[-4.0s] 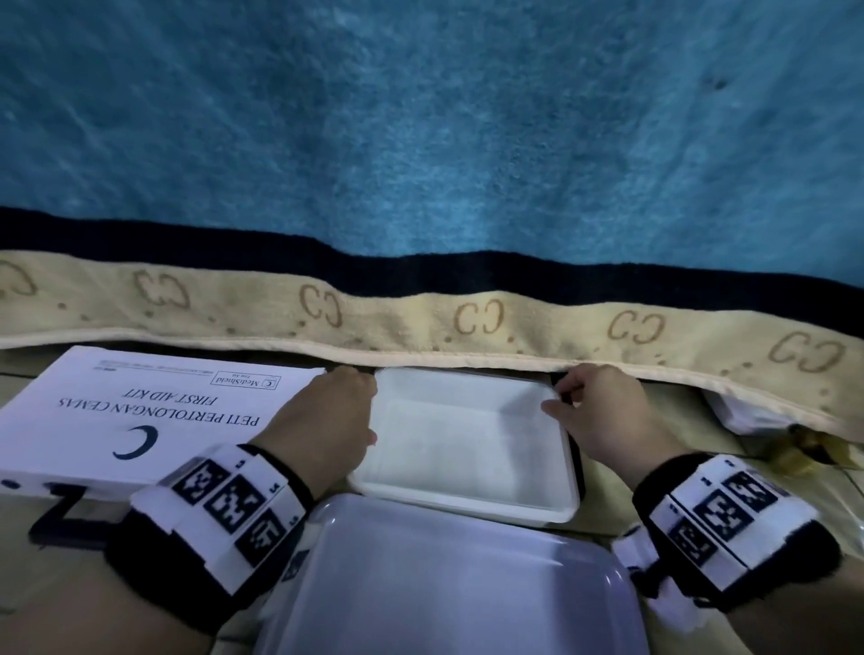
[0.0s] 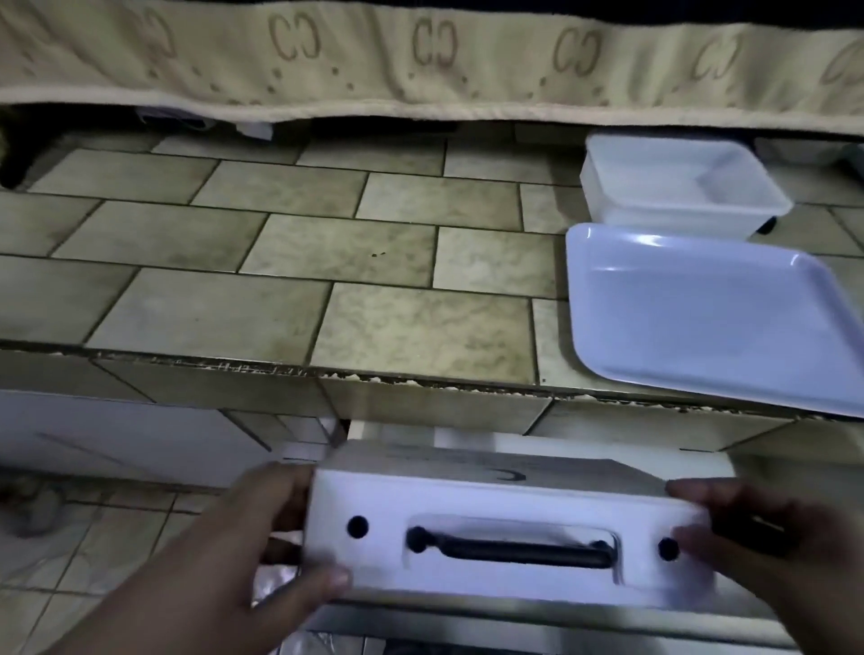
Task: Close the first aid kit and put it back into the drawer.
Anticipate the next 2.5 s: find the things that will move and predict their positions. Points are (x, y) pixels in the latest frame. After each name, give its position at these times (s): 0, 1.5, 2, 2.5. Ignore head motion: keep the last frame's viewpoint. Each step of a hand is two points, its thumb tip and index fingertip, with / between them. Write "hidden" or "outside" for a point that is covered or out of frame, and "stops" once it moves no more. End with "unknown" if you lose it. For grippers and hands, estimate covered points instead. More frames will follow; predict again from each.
white first aid kit box: (510, 520) (538, 460) stops
white plastic container: (679, 186) (675, 166) hidden hidden
left hand: outside/(362, 502) (639, 165)/(619, 164) unknown
right hand: (644, 566)/(651, 497) (742, 186)/(743, 187) unknown

